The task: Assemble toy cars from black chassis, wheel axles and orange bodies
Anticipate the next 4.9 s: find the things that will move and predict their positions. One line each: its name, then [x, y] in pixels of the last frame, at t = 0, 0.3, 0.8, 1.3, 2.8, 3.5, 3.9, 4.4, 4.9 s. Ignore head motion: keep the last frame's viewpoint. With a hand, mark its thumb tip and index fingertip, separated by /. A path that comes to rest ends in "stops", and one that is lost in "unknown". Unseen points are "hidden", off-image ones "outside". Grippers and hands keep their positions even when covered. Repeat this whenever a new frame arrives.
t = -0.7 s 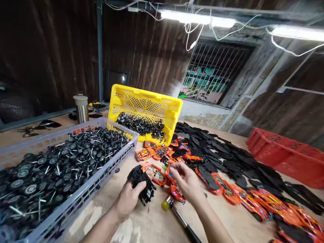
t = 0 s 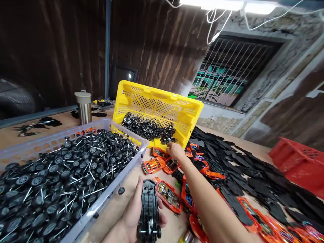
black toy car chassis: [149, 211] [151, 210] [152, 215] [154, 239] outside [140, 241] outside [151, 240] [152, 240]
orange toy car body: [169, 195] [169, 195] [169, 195] [169, 195] [169, 195] outside outside outside outside
metal axle with black wheels: hidden hidden [117, 145] [160, 212] [154, 228] hidden hidden hidden hidden
left hand: [143, 176]/[159, 194] [140, 177]/[161, 198] [139, 177]/[164, 204] [151, 192]/[172, 216] [150, 210]/[164, 216] [132, 210]/[146, 196] [135, 210]/[147, 198] [142, 224]/[152, 201] [143, 227]/[150, 201]
right hand: [167, 148]/[169, 145] [141, 143]/[139, 142] [118, 148]/[119, 148] [170, 219]/[172, 227] [191, 238]/[188, 236] outside/[165, 230] outside/[170, 228] outside/[164, 230] outside/[164, 227]

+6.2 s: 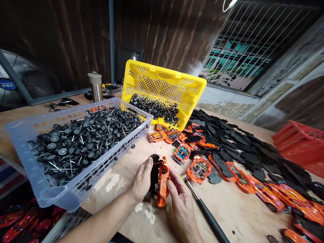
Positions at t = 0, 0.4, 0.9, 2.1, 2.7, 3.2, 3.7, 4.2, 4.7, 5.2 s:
black toy car chassis: [154, 175] [155, 173] [157, 166] [174, 178] [180, 189] [184, 199] [181, 206] [184, 207] [186, 208] [186, 211]
orange toy car body: [163, 181] [160, 180] [158, 170] [178, 188] [184, 199] [189, 208] [187, 215] [186, 218] [189, 214] [177, 191]
left hand: [150, 157]/[156, 158] [152, 160]/[159, 157] [161, 169]/[160, 155] [173, 183]/[175, 175] [174, 193]/[177, 188] [183, 211]/[184, 195] [187, 211]/[185, 210] [182, 206]/[180, 207] [182, 207]/[180, 211] [177, 199]/[177, 192]
right hand: [167, 180]/[166, 166] [165, 182]/[163, 168] [161, 184]/[163, 168] [179, 173]/[179, 180] [171, 164]/[172, 177] [217, 185]/[201, 195] [195, 196]/[192, 213] [184, 206]/[185, 207] [188, 215]/[187, 213] [188, 226]/[189, 197]

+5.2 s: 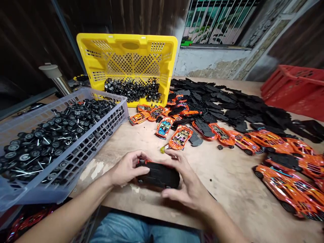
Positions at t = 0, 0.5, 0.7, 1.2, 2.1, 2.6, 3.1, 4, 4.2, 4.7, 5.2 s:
black toy car chassis: [158, 175] [154, 177] [157, 176] [157, 175] [154, 179] [151, 182] [142, 171] [144, 174] [144, 174] [144, 173] [156, 197]
orange toy car body: [147, 162] [154, 172] [157, 170] [156, 169] [153, 173] [151, 175] [138, 181] [141, 185] [140, 184] [140, 183] [156, 188]
yellow-tipped mallet with black handle: [167, 149] [167, 149] [167, 149] [167, 149] hidden hidden [187, 165] [188, 204] [197, 190] [186, 197] [174, 169]
left hand: [150, 168]/[153, 162] [150, 177]/[155, 173] [150, 177]/[156, 172] [160, 179]/[157, 169] [150, 179]/[152, 179] [147, 184]/[153, 167] [143, 165]/[137, 169] [142, 169]/[137, 175] [141, 168]/[137, 174] [140, 167]/[137, 172] [148, 197]/[141, 186]
right hand: [160, 186]/[160, 163] [159, 178]/[156, 169] [162, 176]/[160, 168] [154, 184]/[161, 156] [132, 183]/[149, 175] [146, 188]/[148, 169] [195, 175]/[195, 178] [210, 242]/[201, 208] [198, 219]/[192, 187] [193, 227]/[184, 196] [168, 202]/[178, 160]

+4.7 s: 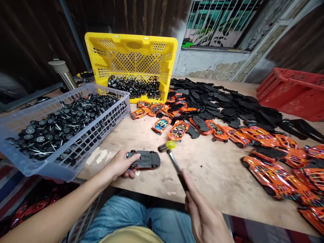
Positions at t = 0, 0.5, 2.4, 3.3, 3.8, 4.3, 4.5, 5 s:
black toy car chassis: [144, 159] [154, 175] hidden hidden hidden hidden hidden hidden
orange toy car body: [141, 167] [155, 168] hidden hidden hidden hidden hidden hidden
yellow-tipped mallet with black handle: [180, 175] [170, 151] [166, 142] stops
black toy car chassis: hidden hidden hidden [194, 124] [149, 119] [127, 118] [128, 117] [133, 118]
orange toy car body: hidden hidden hidden [158, 127] [150, 123] [142, 120] stops
left hand: [141, 154]/[137, 159] [148, 175]/[142, 167] [178, 168]/[172, 178] [156, 133]/[155, 124] [149, 127]/[143, 112] [128, 115]/[130, 117] [128, 115]/[131, 117] [126, 113]/[138, 117]
right hand: [185, 199]/[179, 176] [165, 179]/[175, 146] [195, 160]/[184, 143] [202, 132]/[196, 131] [155, 111]/[152, 107] [136, 135]/[135, 133] [147, 105]/[147, 106] [154, 98]/[156, 96]

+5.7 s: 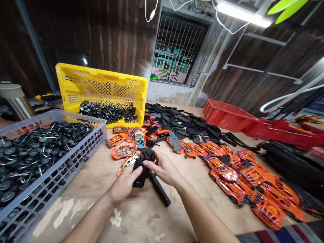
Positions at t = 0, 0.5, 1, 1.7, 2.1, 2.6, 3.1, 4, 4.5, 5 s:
black toy car chassis: [143, 167] [136, 160] [135, 160] [129, 157] [127, 158] [129, 159] [130, 160] [115, 161] [107, 161] [105, 160]
wheel axle with small gearbox: [144, 141] [156, 165] [158, 161] [140, 160] [139, 160] [141, 161] [142, 163] hidden hidden [108, 169]
metal axle with black wheels: hidden hidden hidden hidden hidden hidden hidden hidden [66, 142] [79, 122]
left hand: [143, 165]/[149, 166] [135, 156]/[136, 158] [139, 160]/[138, 161] [133, 156]/[133, 159] [136, 158]/[135, 154] [137, 158]/[135, 153] [136, 159]/[137, 153] unknown
right hand: [145, 160]/[144, 157] [158, 168]/[155, 168] [160, 158]/[163, 161] [140, 162]/[139, 160] [138, 163]/[138, 159] [139, 163]/[138, 158] [139, 164]/[143, 151] [72, 139]/[71, 140] [69, 145]/[66, 145] [77, 114]/[79, 115]

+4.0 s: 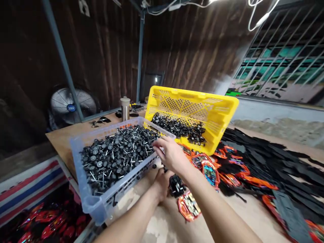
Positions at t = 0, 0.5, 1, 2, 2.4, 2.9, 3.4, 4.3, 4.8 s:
black toy car chassis: [182, 187] [173, 182] [172, 180] [171, 181] [171, 181] [175, 189] [188, 193] [192, 213] [212, 206]
orange toy car body: [189, 205] [189, 205] [189, 205] [194, 204] [203, 225] [201, 225] [195, 210] [199, 217] [207, 221]
wheel axle with small gearbox: hidden hidden [173, 191] [173, 193] [172, 194] [177, 205] hidden hidden hidden
metal axle with black wheels: hidden [147, 146] [160, 134] [167, 158] [170, 168] hidden hidden hidden hidden
right hand: [156, 148]/[154, 148] [147, 149]/[147, 148] [161, 127]/[162, 128] [195, 195]/[194, 194] [214, 221]/[205, 220] [203, 233]/[199, 209] [201, 217]/[199, 196] [197, 213]/[207, 193] [215, 217]/[217, 210]

